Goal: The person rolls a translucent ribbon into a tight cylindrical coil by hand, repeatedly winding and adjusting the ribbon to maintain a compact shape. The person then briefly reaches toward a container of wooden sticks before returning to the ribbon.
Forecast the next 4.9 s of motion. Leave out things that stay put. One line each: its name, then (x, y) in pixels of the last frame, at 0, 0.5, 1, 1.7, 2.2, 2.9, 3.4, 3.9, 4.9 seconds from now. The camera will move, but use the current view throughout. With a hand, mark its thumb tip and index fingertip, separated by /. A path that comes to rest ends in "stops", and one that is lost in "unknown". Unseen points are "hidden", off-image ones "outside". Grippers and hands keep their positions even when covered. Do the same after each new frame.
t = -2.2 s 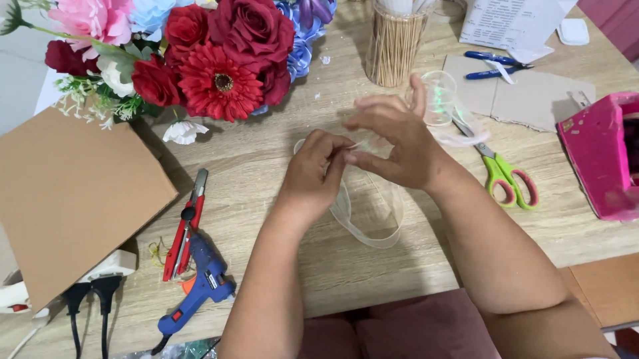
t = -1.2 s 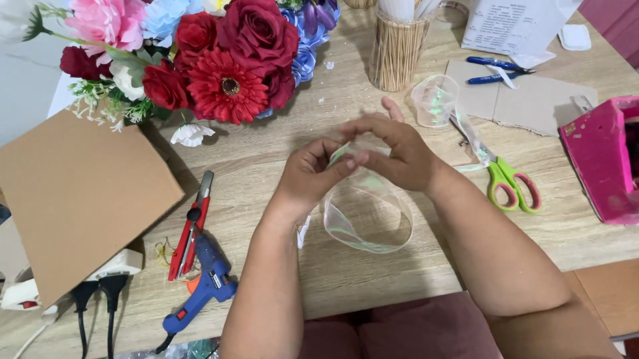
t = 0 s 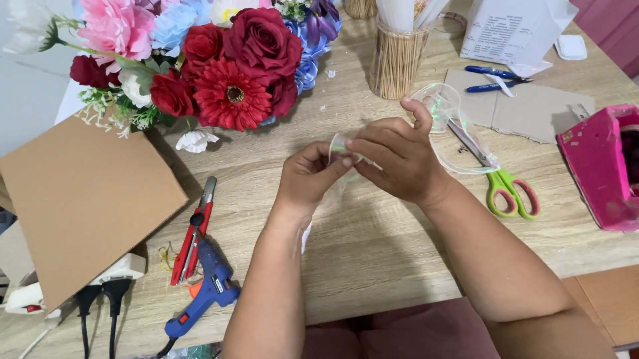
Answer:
translucent iridescent ribbon: (344, 153) (364, 155) (353, 154) (353, 157) (356, 156) (352, 154) (345, 163) (334, 157) (347, 148)
left hand: (355, 160)/(348, 154) (364, 168)/(362, 160) (356, 156)/(348, 144) (335, 139)/(340, 143) (337, 144)/(340, 151) (347, 141)/(345, 142) (342, 140)/(339, 149) (316, 133)/(314, 137) (357, 152)/(332, 114)
right hand: (349, 153)/(348, 147) (379, 121)/(374, 118) (355, 128)/(351, 150) (363, 133)/(358, 154) (369, 126)/(362, 142) (354, 138)/(354, 140) (343, 174)/(344, 157) (344, 187)/(342, 173) (363, 152)/(355, 135)

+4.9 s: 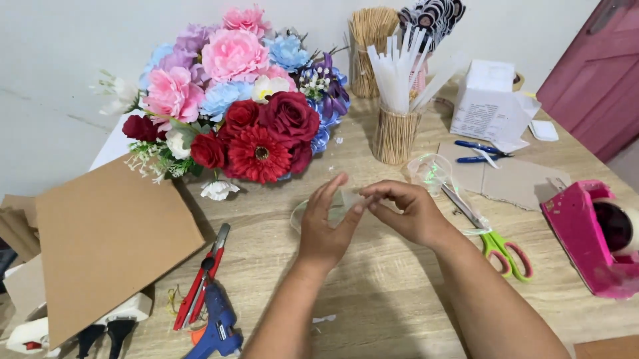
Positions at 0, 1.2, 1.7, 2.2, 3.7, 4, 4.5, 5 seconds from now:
translucent iridescent ribbon: (353, 203) (360, 210) (358, 209) (355, 217) (361, 209) (357, 210) (354, 207) (348, 212)
left hand: (362, 207)/(342, 174) (347, 196)/(348, 195) (343, 195)/(342, 188) (348, 199)/(345, 192) (347, 205)/(357, 187) (333, 198)/(342, 183) (318, 196)/(327, 180) (297, 196)/(310, 172)
right hand: (367, 208)/(360, 193) (369, 199)/(368, 184) (372, 194)/(369, 186) (366, 205)/(363, 199) (370, 209)/(365, 177) (372, 213)/(365, 180) (379, 205)/(372, 177) (388, 199)/(384, 185)

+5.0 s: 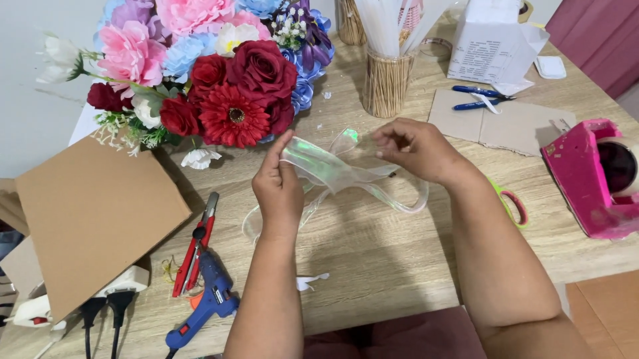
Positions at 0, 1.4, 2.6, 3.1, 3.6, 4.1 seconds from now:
translucent iridescent ribbon: (337, 173) (342, 184) (330, 216) (359, 219) stops
left hand: (281, 160)/(292, 133) (338, 197)/(332, 188) (324, 209)/(334, 198) (343, 220)/(359, 213) (345, 221)/(355, 219) (346, 219)/(354, 218)
right hand: (380, 156)/(375, 141) (375, 153)/(373, 146) (334, 221)/(325, 220) (301, 163)/(300, 160) (325, 89)/(326, 86) (309, 104)/(315, 94)

